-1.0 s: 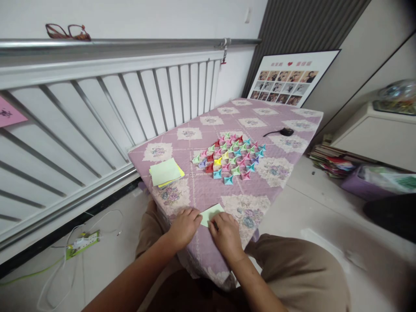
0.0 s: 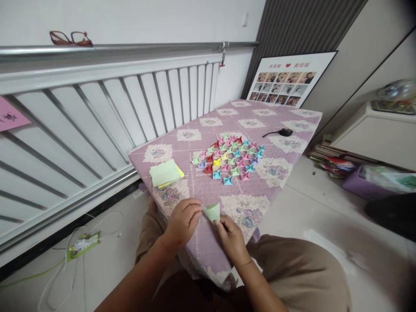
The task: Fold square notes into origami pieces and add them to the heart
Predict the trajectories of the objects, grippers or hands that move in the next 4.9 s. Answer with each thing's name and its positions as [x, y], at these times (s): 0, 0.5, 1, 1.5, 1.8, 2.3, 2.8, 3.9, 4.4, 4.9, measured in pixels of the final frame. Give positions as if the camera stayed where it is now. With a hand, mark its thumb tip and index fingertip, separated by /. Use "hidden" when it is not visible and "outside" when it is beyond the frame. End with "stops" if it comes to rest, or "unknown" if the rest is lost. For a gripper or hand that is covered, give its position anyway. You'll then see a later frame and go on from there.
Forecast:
left hand: [198, 210]/[203, 209] [206, 224]/[213, 213] [199, 222]/[204, 218] [200, 222]/[203, 222] [201, 223]/[204, 222] [198, 220]/[198, 222] [197, 215]/[193, 219] [211, 239]/[209, 219] [212, 239]/[207, 216] [200, 234]/[196, 214]
right hand: [216, 221]/[214, 224] [223, 210]/[223, 220] [211, 213]/[217, 224] [216, 216]/[220, 222] [218, 217]/[214, 218] [212, 217]/[214, 221] [212, 213]/[216, 219] [212, 212]/[216, 211] [212, 214]/[216, 213] [214, 220]/[218, 225]

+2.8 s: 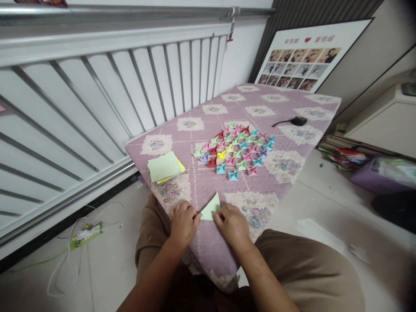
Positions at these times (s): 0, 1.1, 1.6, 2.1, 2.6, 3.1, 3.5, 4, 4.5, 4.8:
light green square note: [211, 210] [212, 208] [212, 208] [213, 212] [216, 218] [208, 226] [204, 234] [199, 231] [200, 236] [199, 230]
left hand: [199, 214]/[195, 218] [214, 240]/[212, 218] [216, 241]/[210, 216] [202, 234]/[198, 212] [209, 235]/[209, 228] [211, 233]/[211, 232] [207, 237]/[211, 233] [201, 233]/[200, 216] [194, 228]/[199, 231] [199, 233]/[202, 228]
right hand: [215, 212]/[220, 219] [215, 211]/[220, 209] [215, 213]/[220, 212] [218, 220]/[222, 225] [219, 229]/[214, 225] [216, 234]/[213, 231] [222, 240]/[220, 237] [208, 256]/[200, 246] [203, 258]/[197, 243] [201, 257]/[199, 241]

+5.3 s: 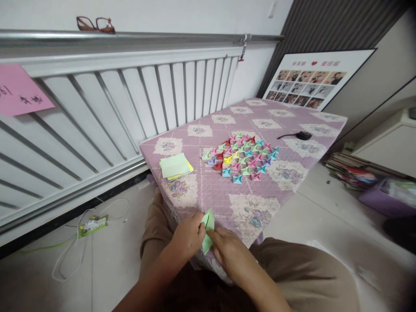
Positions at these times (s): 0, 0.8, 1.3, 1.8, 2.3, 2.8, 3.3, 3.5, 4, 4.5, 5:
light green square note: [208, 229] [209, 226] [212, 224] [215, 224] [217, 225] [216, 228] [211, 218] [212, 213] [212, 210] stops
left hand: [202, 223]/[206, 223] [200, 228]/[209, 224] [206, 235]/[205, 232] [206, 221]/[205, 206] [213, 233]/[215, 234] [214, 238]/[215, 240] [204, 230]/[203, 237] [200, 223]/[202, 225] [212, 235]/[216, 220] [212, 235]/[216, 217] [211, 232]/[212, 211]
right hand: [216, 243]/[204, 234] [220, 236]/[214, 237] [222, 236]/[219, 239] [220, 226]/[222, 234] [221, 225]/[219, 227] [223, 221]/[220, 228] [217, 210]/[218, 204] [218, 206]/[218, 199] [217, 204]/[216, 199] [219, 214]/[218, 205] [215, 227]/[215, 215]

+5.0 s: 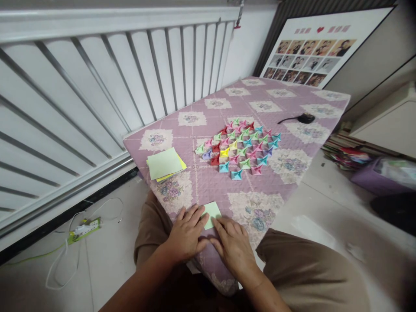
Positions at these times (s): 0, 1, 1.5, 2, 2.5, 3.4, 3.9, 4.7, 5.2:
left hand: [209, 241]/[209, 215] [207, 247]/[211, 222] [201, 238]/[204, 213] [201, 215]/[202, 209] [199, 209]/[199, 208] [204, 219]/[201, 210] [204, 218]/[205, 210] [204, 216]/[206, 217] [203, 223]/[208, 221]
right hand: [213, 235]/[213, 220] [210, 228]/[214, 206] [210, 232]/[210, 209] [210, 230]/[210, 209] [211, 230]/[211, 210] [210, 234]/[211, 212] [217, 221]/[217, 206] [222, 221]/[220, 220] [223, 226]/[214, 220]

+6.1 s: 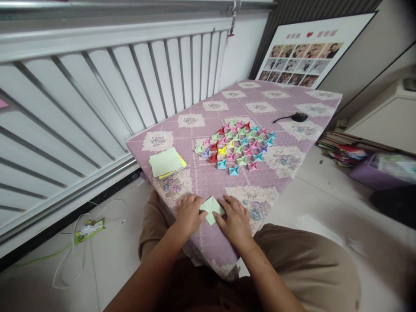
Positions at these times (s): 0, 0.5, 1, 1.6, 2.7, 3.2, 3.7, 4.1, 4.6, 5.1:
light green square note: [211, 209] [212, 209] [212, 210] [210, 208] [211, 210] [210, 212] [210, 213] [210, 212] [211, 214] [212, 217]
left hand: [205, 212]/[204, 203] [207, 213]/[210, 213] [208, 214]/[214, 212] [205, 227]/[212, 221] [206, 211]/[205, 203] [206, 211]/[205, 204] [205, 209]/[205, 208] [205, 208]/[206, 208] [205, 210]/[206, 212] [207, 224]/[207, 224]
right hand: [217, 212]/[218, 201] [219, 213]/[219, 212] [222, 217]/[217, 215] [217, 223]/[210, 219] [216, 212]/[219, 205] [217, 212]/[220, 209] [218, 211]/[220, 211] [216, 212]/[215, 208] [219, 211]/[215, 212] [219, 221]/[217, 222]

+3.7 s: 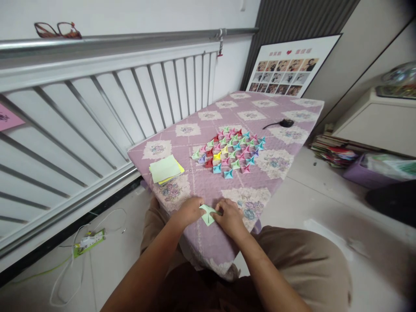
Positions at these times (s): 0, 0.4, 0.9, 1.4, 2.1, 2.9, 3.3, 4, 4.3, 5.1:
left hand: [203, 211]/[203, 210] [203, 210]/[204, 210] [203, 211]/[204, 213] [205, 224]/[205, 225] [205, 216]/[200, 220] [204, 216]/[200, 218] [201, 218]/[197, 220] [201, 222]/[205, 219] [202, 222]/[205, 218] [202, 217]/[204, 219]
right hand: [214, 212]/[217, 212] [213, 212]/[212, 209] [215, 211]/[211, 212] [216, 221]/[214, 222] [217, 215]/[222, 220] [213, 223]/[208, 215] [211, 224]/[207, 213] [211, 223]/[206, 208] [211, 220]/[206, 208] [208, 218]/[207, 213]

